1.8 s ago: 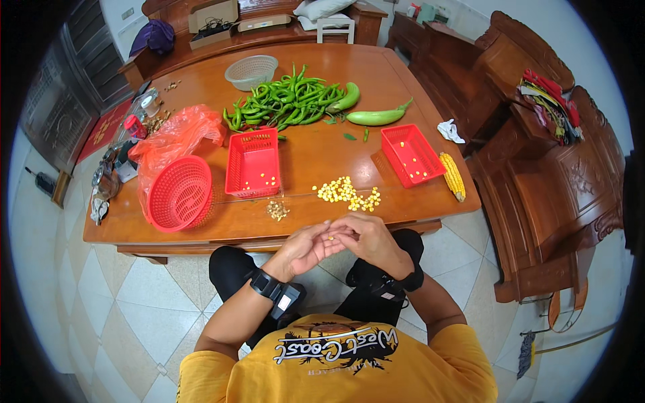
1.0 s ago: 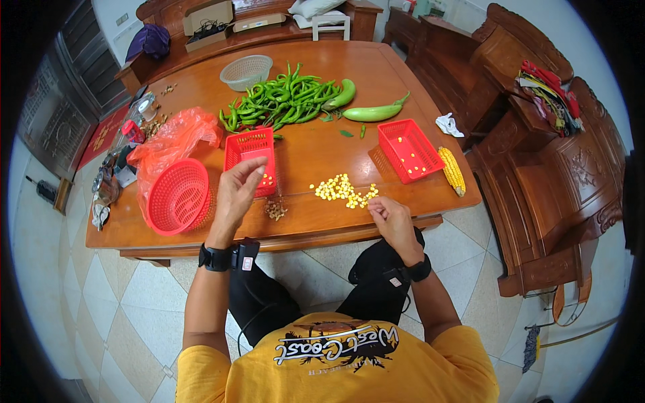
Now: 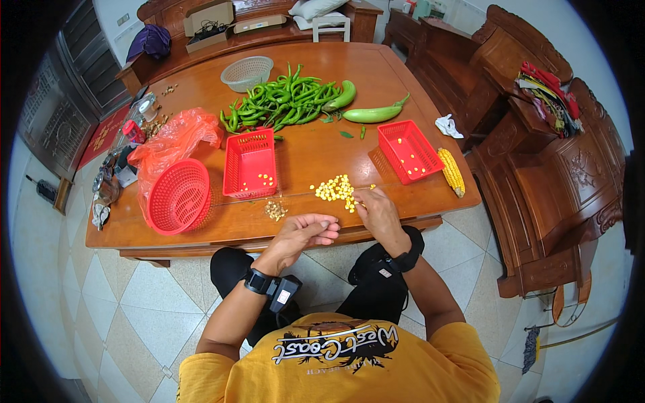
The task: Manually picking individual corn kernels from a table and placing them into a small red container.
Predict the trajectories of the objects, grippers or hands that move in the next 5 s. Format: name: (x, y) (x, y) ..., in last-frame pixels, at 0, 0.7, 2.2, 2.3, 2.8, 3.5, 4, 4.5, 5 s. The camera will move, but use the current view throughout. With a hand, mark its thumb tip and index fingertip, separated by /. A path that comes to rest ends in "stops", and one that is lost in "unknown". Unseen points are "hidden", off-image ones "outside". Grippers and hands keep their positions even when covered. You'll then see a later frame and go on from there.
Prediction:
left hand: (326, 221)/(335, 220) (335, 221)/(344, 221) (329, 237)/(332, 236) (325, 237)/(331, 236) (332, 239)/(337, 239) (327, 237)/(332, 237) (320, 236)/(326, 238) (319, 235)/(327, 237) (323, 228)/(332, 228)
right hand: (359, 205)/(357, 195) (341, 225)/(340, 207) (381, 192)/(379, 186) (396, 186)/(396, 181) (449, 198)/(456, 199) (444, 165)/(449, 163) (373, 191)/(371, 185) (368, 193)/(367, 188) (369, 191)/(366, 186)

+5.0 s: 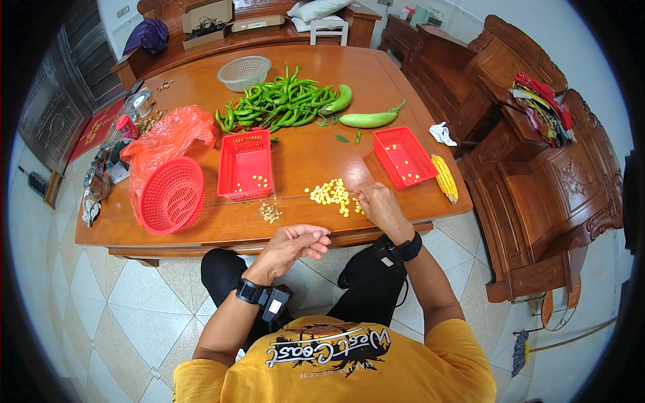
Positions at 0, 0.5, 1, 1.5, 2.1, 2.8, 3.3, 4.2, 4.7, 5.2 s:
left hand: (317, 232)/(326, 232) (312, 219)/(327, 222) (244, 168)/(258, 163) (270, 172)/(273, 164) (335, 214)/(333, 209) (340, 240)/(339, 234) (338, 245)/(337, 237) (323, 241)/(331, 243) (317, 235)/(328, 235) (312, 236)/(324, 236)
right hand: (363, 195)/(359, 190) (325, 231)/(323, 223) (353, 224)/(354, 219) (366, 230)/(367, 225) (343, 251)/(339, 240) (354, 234)/(338, 234) (363, 239)/(356, 234) (364, 214)/(363, 205) (365, 211)/(361, 203) (358, 198)/(355, 196)

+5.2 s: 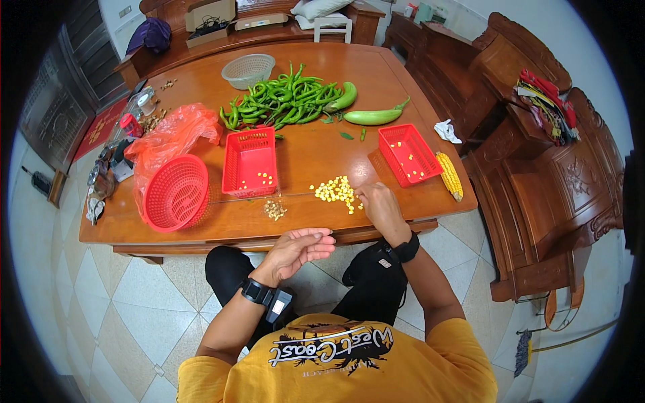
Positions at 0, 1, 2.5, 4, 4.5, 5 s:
left hand: (318, 233)/(329, 233) (307, 222)/(322, 225) (362, 212)/(363, 208) (346, 245)/(346, 239) (333, 249)/(332, 244) (336, 255)/(338, 255)
right hand: (364, 195)/(360, 193) (333, 235)/(336, 231) (362, 241)/(357, 238) (395, 226)/(386, 217) (423, 161)/(420, 151) (360, 194)/(359, 190)

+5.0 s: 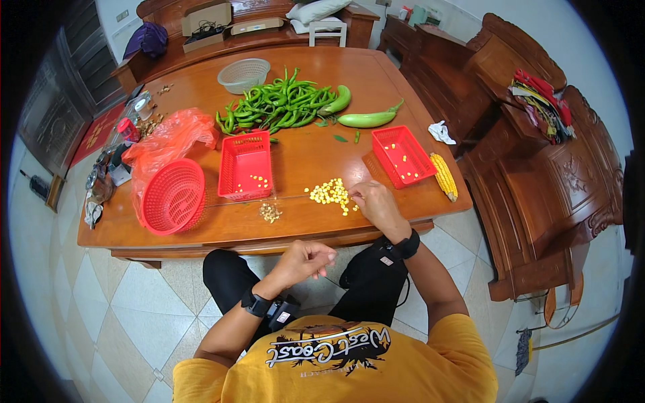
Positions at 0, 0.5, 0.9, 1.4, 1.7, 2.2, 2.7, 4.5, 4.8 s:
yellow corn kernel: hidden (345, 213) (312, 246) hidden hidden hidden hidden hidden hidden
left hand: (331, 257)/(333, 257) (310, 227)/(327, 233) (308, 228)/(323, 235) (253, 177)/(266, 171) (251, 171)/(249, 158) (302, 191)/(302, 190) (299, 193)/(299, 194) (327, 249)/(327, 244) (326, 252)/(326, 248)
right hand: (355, 197)/(354, 193) (346, 207)/(344, 204) (318, 242)/(317, 239) (352, 235)/(352, 232) (357, 238)/(357, 233) (357, 244)/(357, 240) (343, 248)/(340, 242) (394, 179)/(392, 172) (363, 199)/(361, 196)

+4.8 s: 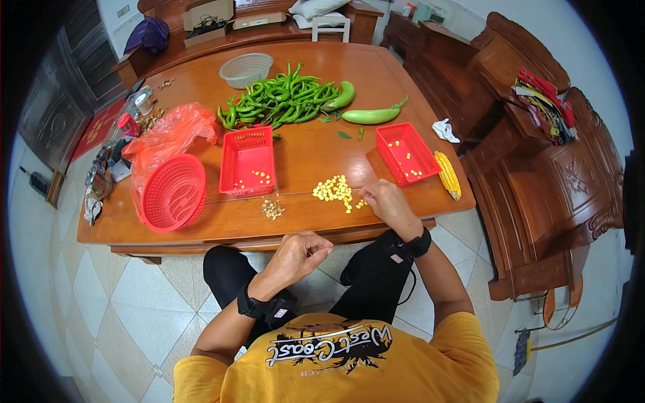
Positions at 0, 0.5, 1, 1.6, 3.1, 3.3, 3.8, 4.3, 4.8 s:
left hand: (329, 249)/(329, 246) (322, 232)/(330, 234) (312, 222)/(328, 226) (249, 163)/(255, 155) (344, 210)/(342, 207) (351, 225)/(349, 222) (355, 249)/(356, 242) (340, 254)/(340, 250) (336, 250)/(339, 253)
right hand: (367, 196)/(365, 193) (363, 199)/(360, 198) (335, 231)/(334, 227) (350, 203)/(350, 200) (352, 241)/(344, 236) (359, 230)/(346, 231) (359, 243)/(348, 240) (437, 158)/(428, 147) (367, 219)/(366, 214)

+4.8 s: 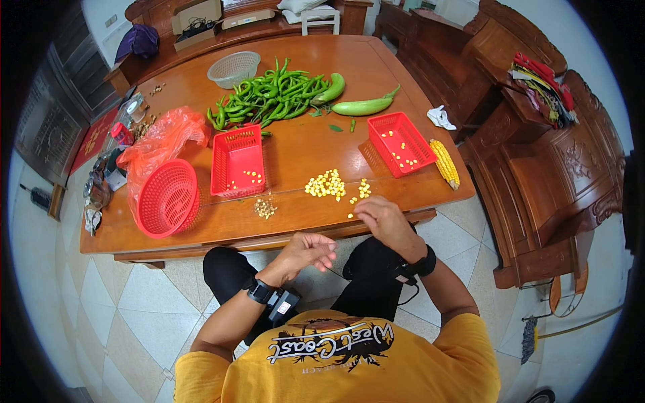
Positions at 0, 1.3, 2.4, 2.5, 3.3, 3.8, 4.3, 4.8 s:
yellow corn kernel: hidden hidden hidden hidden hidden (333, 217) (312, 242) hidden
left hand: (332, 246)/(336, 249) (302, 224)/(313, 223) (289, 208)/(293, 200) (299, 218)/(302, 210) (322, 233)/(331, 229) (320, 220)/(335, 223) (313, 227)/(328, 229) (244, 172)/(251, 157)
right hand: (362, 214)/(360, 208) (334, 237)/(331, 232) (360, 203)/(355, 191) (358, 200)/(354, 189) (356, 197)/(352, 189) (338, 219)/(334, 211) (325, 236)/(321, 227) (358, 212)/(357, 205)

